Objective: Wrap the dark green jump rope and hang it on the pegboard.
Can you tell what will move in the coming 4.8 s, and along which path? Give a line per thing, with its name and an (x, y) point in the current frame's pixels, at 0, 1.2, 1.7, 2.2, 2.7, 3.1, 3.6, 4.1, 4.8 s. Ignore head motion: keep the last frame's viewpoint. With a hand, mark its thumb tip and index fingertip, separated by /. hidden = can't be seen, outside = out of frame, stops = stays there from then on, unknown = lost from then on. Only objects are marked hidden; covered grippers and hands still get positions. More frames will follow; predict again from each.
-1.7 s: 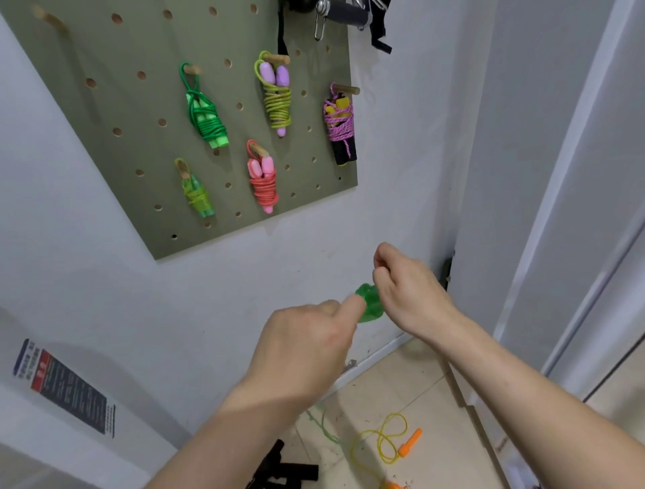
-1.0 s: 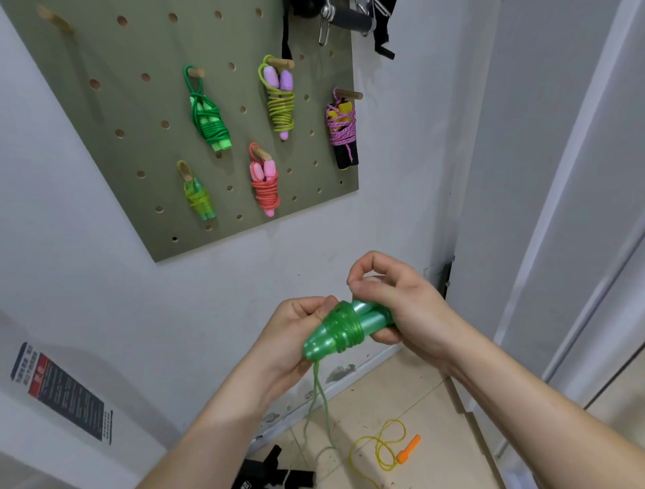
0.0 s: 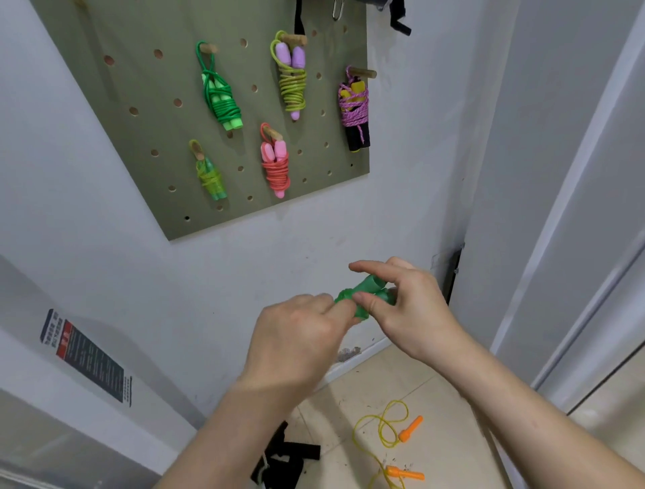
translucent green jump rope: (365, 295) (329, 289) (331, 285) (339, 338) (329, 292) (334, 307) (329, 346) (305, 314) (326, 308)
left hand: (354, 314)/(343, 321) (339, 305)/(347, 309) (348, 336)/(335, 340) (336, 302)/(341, 308) (338, 306)/(351, 320) (346, 356)/(336, 354) (339, 307)/(331, 313) (318, 278)/(350, 313) (320, 344)/(297, 351)
right hand: (354, 289)/(346, 263) (356, 274)/(344, 267) (344, 278)/(341, 267) (348, 303)/(329, 285) (347, 276)/(345, 268) (338, 296)/(332, 285) (338, 301)/(320, 298) (334, 295)/(320, 286) (334, 296)/(325, 285)

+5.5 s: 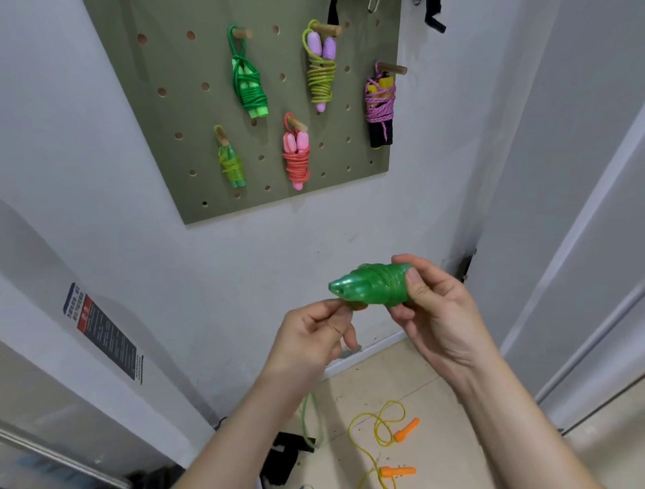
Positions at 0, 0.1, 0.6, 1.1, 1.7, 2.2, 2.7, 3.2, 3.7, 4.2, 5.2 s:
translucent green jump rope: (373, 284) (371, 284) (360, 310) (356, 332) (356, 348) (382, 317) (380, 317) (374, 319) (368, 337) (373, 331) (384, 338)
left hand: (345, 309)/(364, 308) (356, 311)/(368, 316) (363, 319)/(362, 327) (329, 373)/(332, 367) (365, 312)/(363, 302) (351, 318)/(360, 327) (350, 324)/(345, 300) (348, 296)/(331, 268) (336, 305)/(349, 288) (338, 312)/(358, 291) (324, 302)/(317, 328)
right hand: (402, 271)/(388, 262) (400, 276)/(390, 267) (350, 321)/(345, 295) (345, 347)/(348, 324) (345, 322)/(356, 335) (382, 289)/(355, 289) (380, 284)/(350, 300) (379, 288)/(347, 295) (372, 304)/(338, 316) (376, 301)/(341, 309) (383, 323)/(370, 313)

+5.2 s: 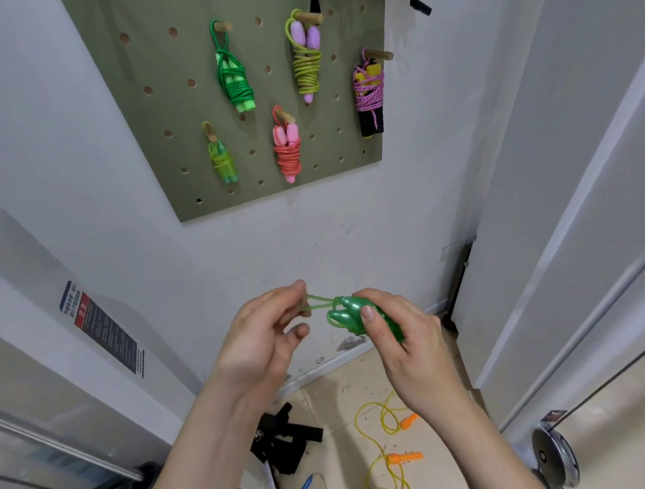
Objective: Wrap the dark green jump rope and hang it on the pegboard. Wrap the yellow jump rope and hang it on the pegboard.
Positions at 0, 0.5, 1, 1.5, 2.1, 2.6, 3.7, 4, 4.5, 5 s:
translucent green jump rope: (358, 317) (393, 354) (394, 314) (296, 186) (178, 53) (143, 41) (127, 41) stops
left hand: (305, 287)/(299, 312) (419, 276)/(416, 300) (358, 230)/(370, 256) (253, 123)/(263, 117) outside outside (159, 25)/(176, 22) (337, 158)/(355, 158) (394, 421)/(404, 412) (397, 474)/(387, 451)
right hand: (365, 306)/(353, 297) (399, 316)/(370, 274) (369, 255)/(371, 274) (271, 125)/(272, 138) outside/(135, 4) outside (238, 72)/(227, 72) (352, 171)/(343, 176) (423, 432)/(415, 415) outside

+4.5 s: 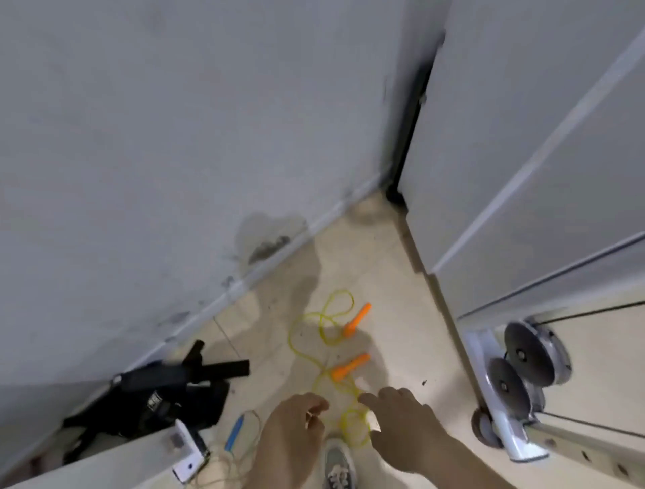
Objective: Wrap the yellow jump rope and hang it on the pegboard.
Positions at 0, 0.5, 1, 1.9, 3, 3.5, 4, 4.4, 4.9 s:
left hand: (316, 416)/(332, 404) (344, 390)/(330, 368) (335, 372)/(333, 366) unknown
right hand: (370, 420)/(355, 384) (354, 428)/(348, 422) (328, 394)/(329, 356) unknown

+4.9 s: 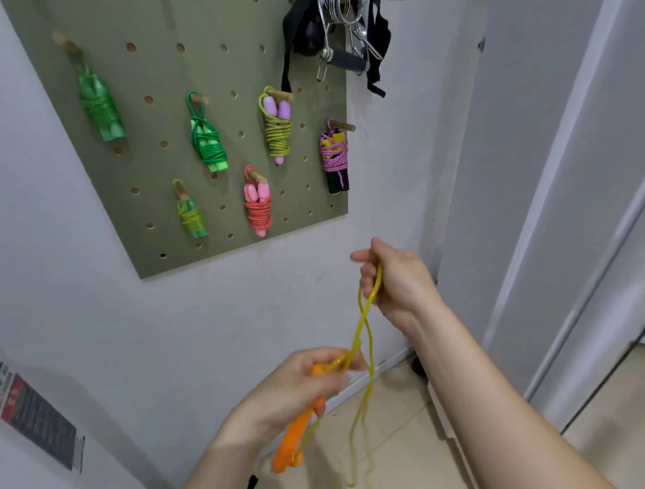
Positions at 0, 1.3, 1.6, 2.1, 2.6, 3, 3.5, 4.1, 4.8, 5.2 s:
yellow jump rope with orange handles: (328, 383) (384, 374) (407, 395) (406, 377) (408, 374) (404, 337) (390, 295) (405, 282) (405, 345) (388, 288)
left hand: (353, 379)/(364, 368) (361, 305)/(366, 322) (415, 344)/(411, 347) (392, 325)/(400, 335) (372, 318)/(368, 361) (367, 314)/(389, 328) (368, 326)/(373, 324) (385, 329)/(392, 303) (404, 307)/(404, 309) (392, 313)/(394, 328)
right hand: (372, 242)/(354, 260) (406, 290)/(409, 303) (377, 289)/(362, 316) (402, 391)/(381, 406) (408, 399)/(396, 406) (421, 345)/(408, 361) (392, 315)/(401, 321) (397, 298)/(407, 303) (423, 349)/(430, 342) (402, 312)/(423, 315)

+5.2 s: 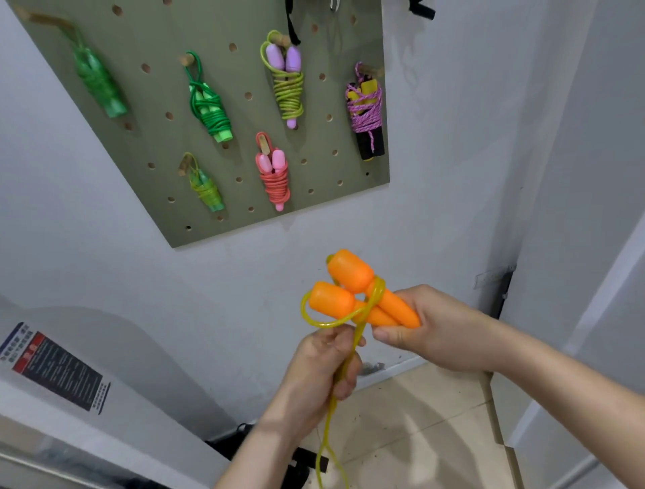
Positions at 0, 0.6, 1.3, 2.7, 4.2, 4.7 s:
yellow jump rope with orange handles: (361, 298) (372, 321) (342, 416) (327, 297) (330, 277) (310, 286)
left hand: (361, 331)/(362, 350) (322, 394)/(347, 358) (358, 323)/(361, 330) (347, 335)/(341, 332) (337, 296)/(350, 311) (344, 303)/(366, 309)
right hand: (372, 333)/(396, 344) (397, 339)/(401, 334) (389, 444)/(391, 447) (358, 268)/(363, 290) (377, 217)/(369, 263) (350, 225)/(357, 264)

